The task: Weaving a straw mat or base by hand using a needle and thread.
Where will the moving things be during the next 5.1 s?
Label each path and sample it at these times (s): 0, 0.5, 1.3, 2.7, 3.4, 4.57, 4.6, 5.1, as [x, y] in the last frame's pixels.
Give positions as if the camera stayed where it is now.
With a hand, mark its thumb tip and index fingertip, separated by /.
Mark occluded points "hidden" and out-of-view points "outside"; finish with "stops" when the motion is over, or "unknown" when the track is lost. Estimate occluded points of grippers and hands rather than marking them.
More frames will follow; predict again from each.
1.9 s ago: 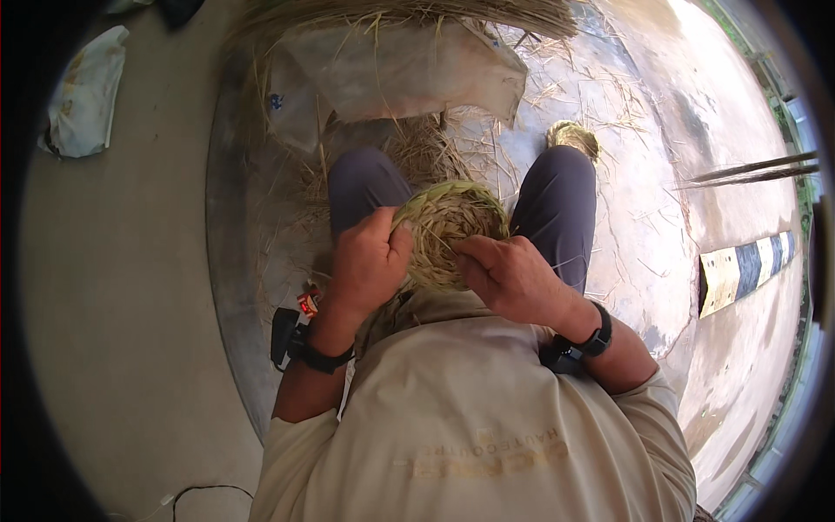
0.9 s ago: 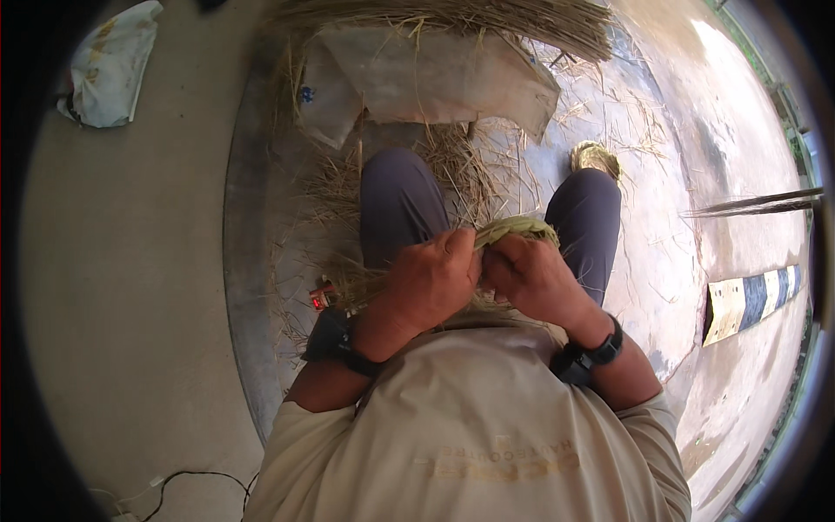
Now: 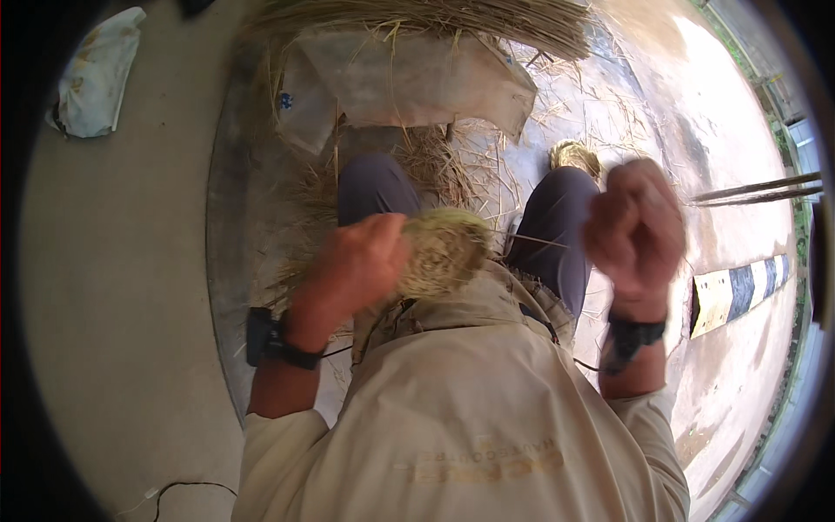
long metal needle with thread: [652, 194] hidden hidden [432, 355] [464, 264] hidden hidden [465, 189]
left hand: [401, 241]/[400, 223] [328, 231]/[327, 214] [449, 254]/[462, 231] [437, 257]/[428, 250] [414, 236]/[409, 230] [447, 266]/[443, 248] [447, 265]/[443, 246] [456, 275]/[453, 260]
right hand: [643, 189]/[610, 176] [735, 239]/[731, 226] [545, 166]/[523, 186] [450, 347]/[432, 337] [486, 296]/[482, 281] [489, 275]/[491, 279] [498, 274]/[503, 273] [466, 193]/[467, 200]

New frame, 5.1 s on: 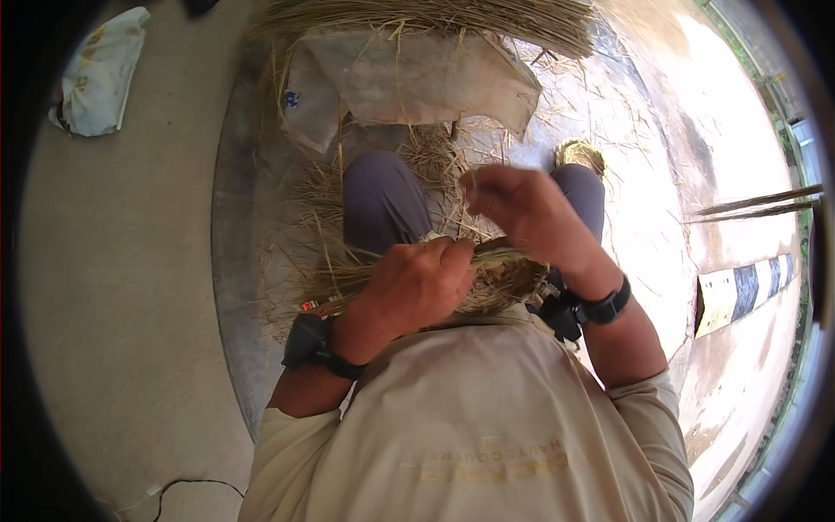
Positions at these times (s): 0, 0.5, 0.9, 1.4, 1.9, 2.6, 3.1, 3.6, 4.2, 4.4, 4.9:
long metal needle with thread: [472, 184] hidden hidden hidden [527, 234] [402, 405] [493, 317] [553, 248] [468, 266] [466, 258] [460, 236]
left hand: [462, 270]/[460, 255] [303, 225]/[299, 206] [412, 246]/[422, 222] [453, 253]/[468, 226] [430, 263]/[438, 236] [434, 258]/[446, 232] [432, 254]/[425, 249] [410, 231]/[403, 227] [425, 236]/[421, 228] [427, 236]/[423, 228] [426, 236]/[417, 220]
right hand: [473, 188]/[474, 194] [751, 210]/[743, 189] [588, 213]/[567, 189] [552, 212]/[528, 235] [511, 237]/[539, 254] [423, 357]/[395, 344] [522, 302]/[509, 293] [580, 282]/[572, 271] [479, 283]/[479, 277] [475, 282]/[476, 275] [468, 281]/[471, 282]

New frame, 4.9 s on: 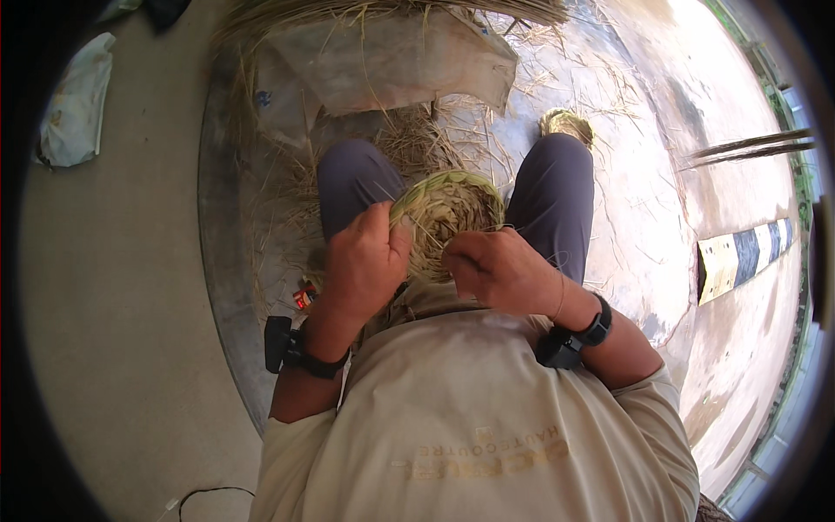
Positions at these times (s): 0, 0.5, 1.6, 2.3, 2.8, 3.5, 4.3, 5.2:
long metal needle with thread: [441, 220] [432, 198] hidden [514, 207] hidden hidden hidden [590, 193]
left hand: [405, 224]/[395, 208] [434, 258]/[435, 233] [278, 249]/[274, 243] [430, 244]/[445, 209] [433, 255]/[446, 221] [407, 248]/[411, 229] [385, 213]/[377, 206] [458, 100]/[444, 101]
right hand: [454, 267]/[458, 268] [442, 207]/[449, 200] [739, 188]/[734, 176] [519, 235]/[513, 227] [513, 164]/[499, 172] [540, 180]/[527, 174] [422, 306]/[428, 296] [591, 214]/[577, 215]

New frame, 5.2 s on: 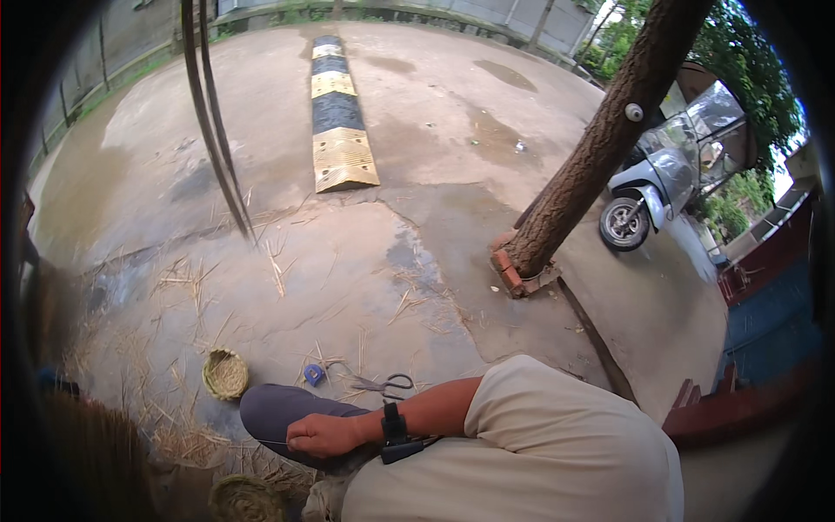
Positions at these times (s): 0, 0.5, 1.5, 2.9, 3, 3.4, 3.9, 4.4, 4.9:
long metal needle with thread: [273, 442] [274, 438] [308, 423] outside outside outside outside outside outside
left hand: outside [243, 507]/[247, 514] outside outside outside outside outside outside outside
right hand: [291, 445]/[295, 451] [294, 443]/[297, 447] [330, 419]/[327, 428] outside outside outside outside [236, 266]/[225, 261] outside

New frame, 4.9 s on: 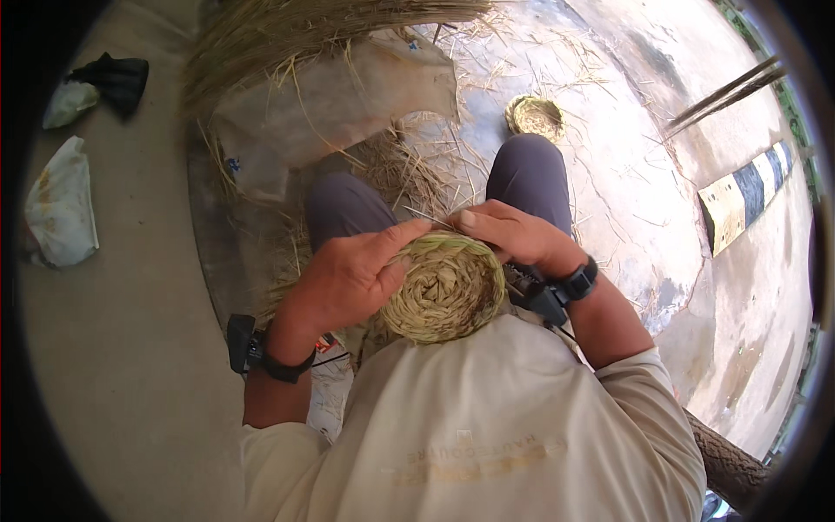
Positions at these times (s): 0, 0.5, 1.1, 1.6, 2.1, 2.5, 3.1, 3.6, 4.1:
long metal needle with thread: [429, 218] [517, 188] [499, 197] [451, 284] [400, 372] [408, 333] [420, 275] [396, 244] [372, 211]
left hand: [400, 261]/[420, 219] [413, 257]/[431, 224] [396, 274]/[395, 251] [400, 273]/[402, 245] [395, 267]/[391, 253] [337, 248]/[337, 244] [371, 258]/[369, 242] [392, 257]/[386, 245] [395, 258]/[389, 237]
right hand: [455, 223]/[441, 237] [511, 147]/[484, 177] [489, 228]/[496, 249] [384, 223]/[370, 223] [413, 365]/[400, 359] [629, 191]/[609, 179] [439, 293]/[434, 283] [418, 273]/[419, 269] [429, 275]/[437, 272]

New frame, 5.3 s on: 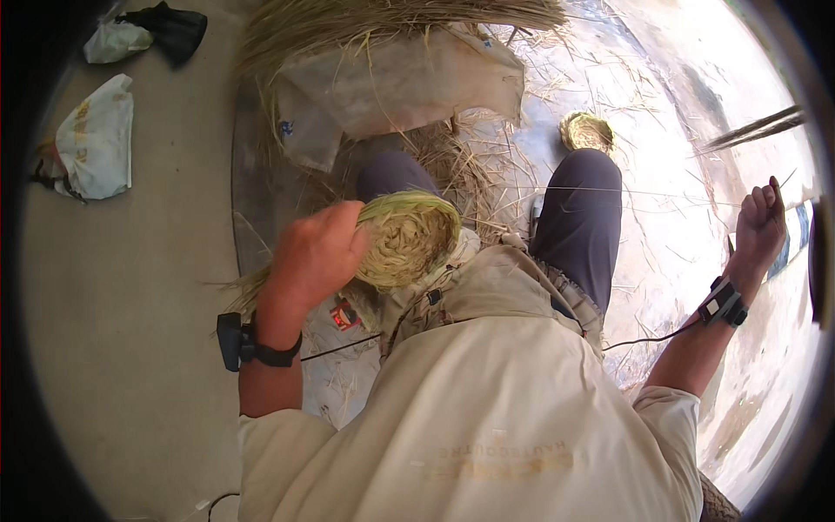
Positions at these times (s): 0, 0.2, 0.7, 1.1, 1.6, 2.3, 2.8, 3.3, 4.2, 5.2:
long metal needle with thread: [785, 181] [766, 178] [700, 171] [608, 170] [596, 195] [405, 420] hidden hidden hidden [523, 166]
left hand: [360, 228]/[357, 212] [378, 235]/[385, 205] [464, 258]/[483, 223] [462, 253]/[479, 223] [437, 269]/[443, 240] [460, 256]/[464, 223] [459, 249]/[450, 236] [403, 213]/[397, 198] [466, 243]/[459, 221] [487, 263]/[489, 242]
right hand: [769, 185]/[764, 170] [763, 186]/[766, 174] [531, 242]/[518, 260] [591, 148]/[559, 158] [578, 222]/[568, 245] [430, 382]/[416, 374] [513, 319]/[491, 309] [716, 244]/[703, 224] [484, 269]/[491, 264] [509, 169]/[509, 176]

